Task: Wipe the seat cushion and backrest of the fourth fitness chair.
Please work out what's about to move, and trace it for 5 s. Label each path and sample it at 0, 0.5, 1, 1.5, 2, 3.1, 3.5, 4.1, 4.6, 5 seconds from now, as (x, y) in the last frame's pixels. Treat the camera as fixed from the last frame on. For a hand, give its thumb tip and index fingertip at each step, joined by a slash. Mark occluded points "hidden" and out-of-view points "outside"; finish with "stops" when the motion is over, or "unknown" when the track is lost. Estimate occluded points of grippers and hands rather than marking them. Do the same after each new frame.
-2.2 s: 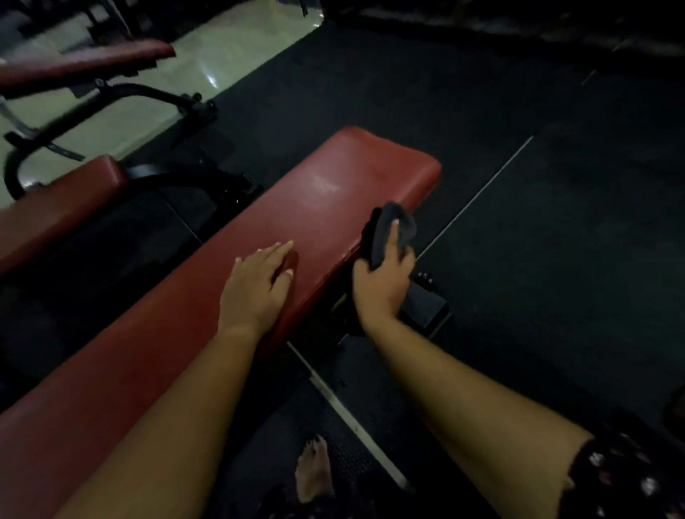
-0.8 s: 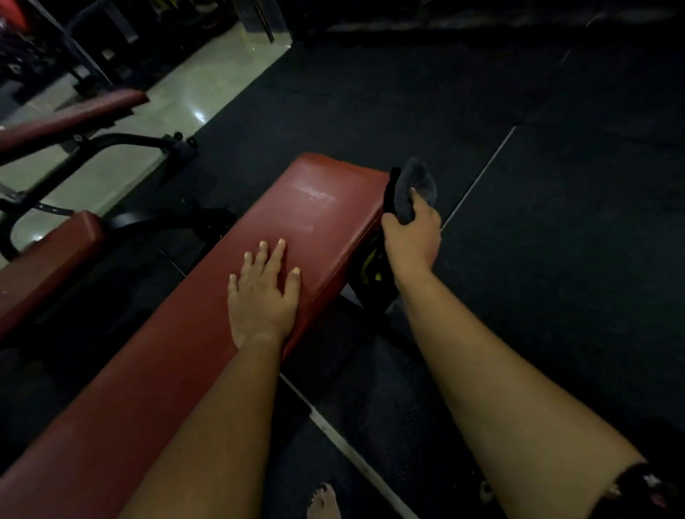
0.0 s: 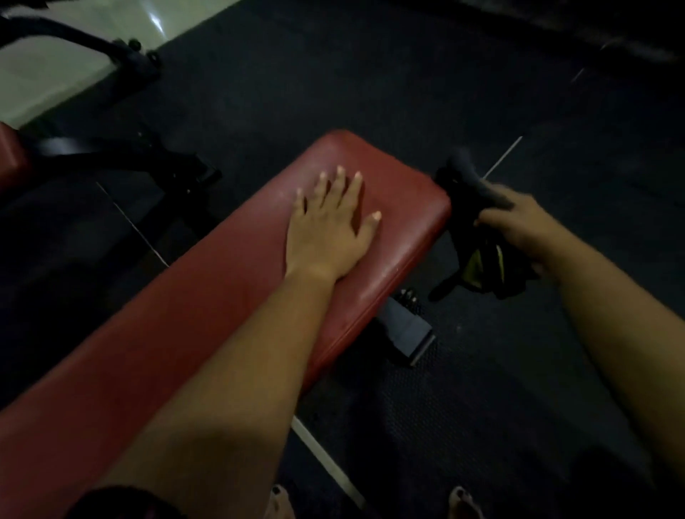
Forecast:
dark gray cleaning cloth with yellow trim: (479, 219) (399, 157) (401, 154) (372, 108) (358, 146) (271, 176) (145, 263) (82, 311) (149, 296) (81, 338)
left hand: (373, 212)/(353, 173) (362, 214)/(340, 178) (360, 214)/(340, 178) (362, 217)/(340, 182) (242, 229)/(216, 208) (214, 251)/(212, 237) (66, 399)/(48, 390) (73, 411)/(36, 403) (67, 415)/(7, 402) outside
right hand: (479, 223)/(463, 187) (409, 178)/(389, 135) (421, 170)/(393, 136) (378, 109)/(360, 83) (347, 136)/(326, 114) (276, 174)/(268, 179) (160, 261)/(129, 279) (105, 309)/(66, 325) (106, 307)/(111, 306) (84, 325)/(75, 335)

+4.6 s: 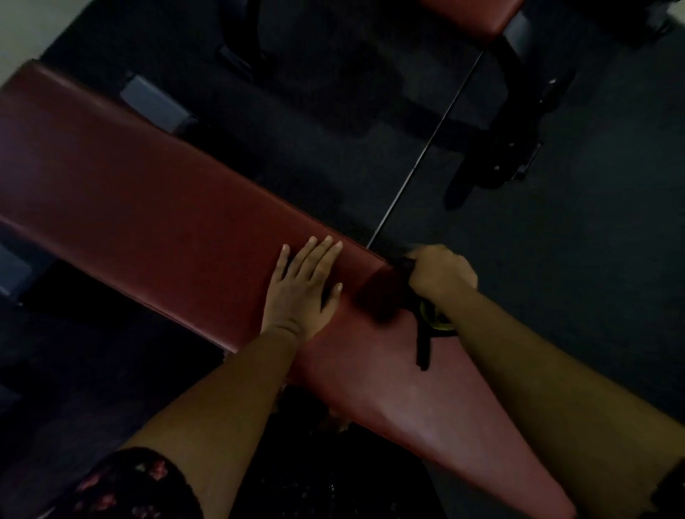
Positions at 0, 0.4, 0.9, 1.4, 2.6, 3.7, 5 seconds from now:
dark gray cleaning cloth with yellow trim: (420, 291) (378, 249) (291, 191) (202, 143) (182, 134) (130, 106) outside
left hand: (335, 286)/(335, 243) (239, 226)/(231, 191) (215, 233)/(206, 198) (108, 173)/(94, 137) (94, 164)/(79, 128) (9, 151)/outside (27, 161)/outside
right hand: (406, 265)/(402, 253) (390, 256)/(377, 237) (299, 203)/(279, 180) (216, 160)/(193, 132) (168, 125)/(166, 112) (120, 97)/(105, 82) outside

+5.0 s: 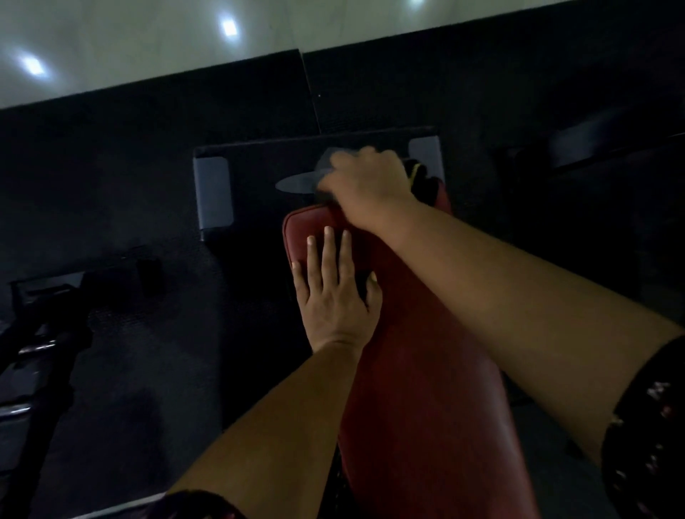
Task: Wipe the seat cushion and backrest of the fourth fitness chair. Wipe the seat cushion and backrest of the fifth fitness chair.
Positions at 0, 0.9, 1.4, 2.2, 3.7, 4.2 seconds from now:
dark gray cleaning cloth with yellow trim: (342, 166) (335, 169) (483, 211) (546, 276) hidden hidden
left hand: (365, 270)/(336, 233) (376, 274)/(341, 228) (299, 235)/(290, 164) outside unknown
right hand: (335, 192)/(318, 179) (344, 199)/(324, 187) (491, 233)/(475, 202) unknown

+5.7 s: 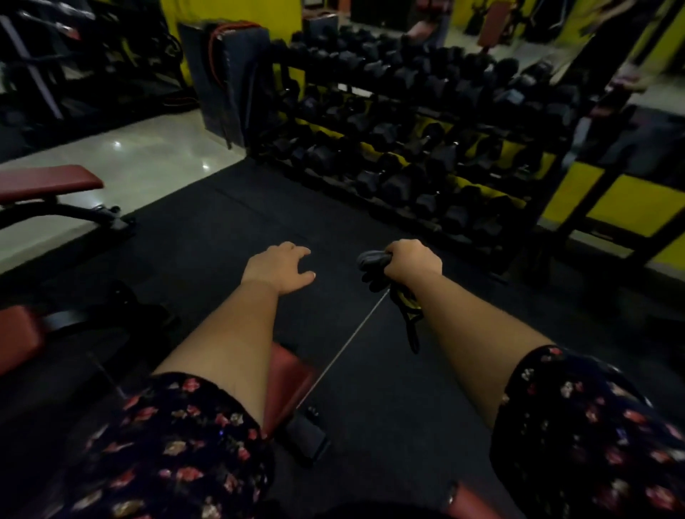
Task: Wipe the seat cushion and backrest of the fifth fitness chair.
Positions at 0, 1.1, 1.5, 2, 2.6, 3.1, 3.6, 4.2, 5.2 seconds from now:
dark gray cleaning cloth with yellow trim: (381, 272) (463, 195) (430, 162) (370, 119) (271, 129) (163, 143) (22, 177) outside outside
left hand: (314, 272)/(308, 246) (422, 188)/(419, 176) (395, 157)/(392, 149) (348, 130)/(339, 124) (249, 143)/(232, 139) (144, 165)/(120, 163) (30, 209)/outside outside outside
right hand: (392, 265)/(388, 261) (474, 188)/(470, 187) (439, 155)/(434, 156) (378, 113)/(373, 115) (275, 122)/(273, 124) (162, 136)/(157, 138) (27, 169)/(17, 174) outside outside

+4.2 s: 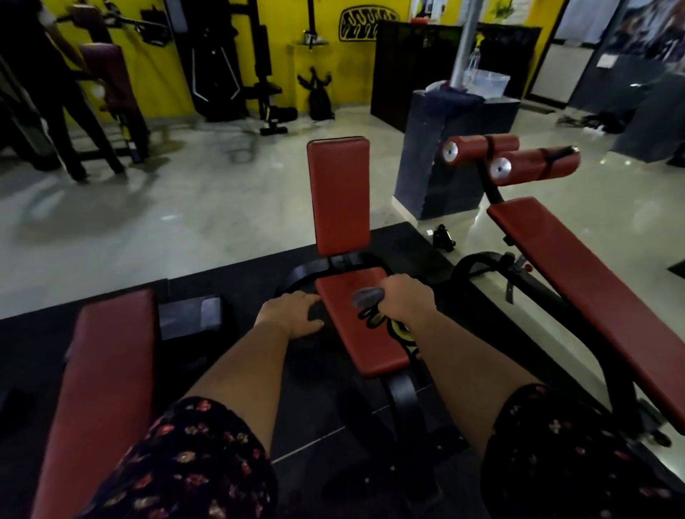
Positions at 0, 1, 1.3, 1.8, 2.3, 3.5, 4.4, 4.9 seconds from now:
dark gray cleaning cloth with yellow trim: (376, 307) (267, 236) (273, 219) (306, 188) (354, 188) (360, 277) (356, 291) (367, 307)
left hand: (322, 323)/(320, 294) (226, 240)/(227, 226) (236, 219)/(236, 207) (274, 195)/(277, 186) (330, 188)/(342, 183) (333, 261)/(352, 254) (328, 268)/(345, 259) (340, 289)/(358, 281)
right hand: (385, 299)/(385, 297) (269, 228)/(267, 222) (279, 211)/(278, 211) (312, 184)/(313, 186) (359, 189)/(362, 190) (359, 281)/(368, 284) (353, 298)/(370, 293) (365, 315)/(381, 306)

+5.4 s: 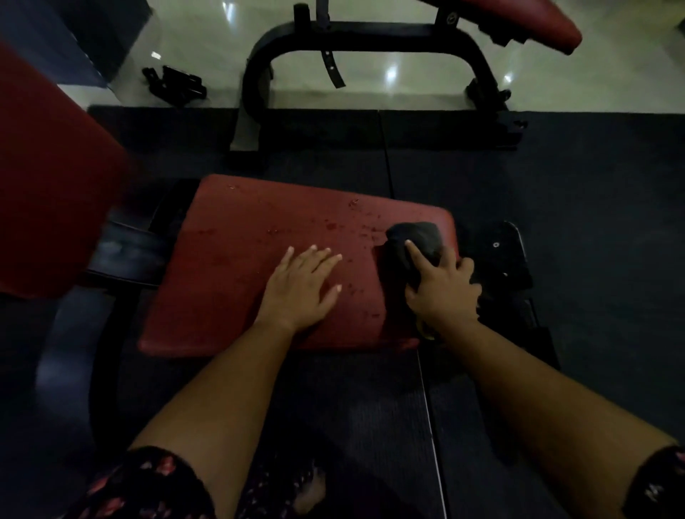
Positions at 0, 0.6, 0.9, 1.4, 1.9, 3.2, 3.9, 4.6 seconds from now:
dark gray cleaning cloth with yellow trim: (412, 250) (409, 242) (444, 200) (442, 250) (416, 270) (380, 222) (366, 282) (348, 199)
left hand: (337, 284)/(336, 253) (329, 288)/(328, 258) (328, 289)/(327, 261) (326, 289)/(328, 260) (326, 289)/(327, 260) (326, 290)/(328, 260) (320, 288)/(325, 254) (234, 291)/(240, 263)
right hand: (404, 282)/(412, 238) (390, 266)/(398, 236) (426, 223)/(432, 190) (438, 274)/(436, 237) (419, 292)/(409, 253) (389, 234)/(375, 204) (371, 314)/(348, 277) (349, 204)/(337, 175)

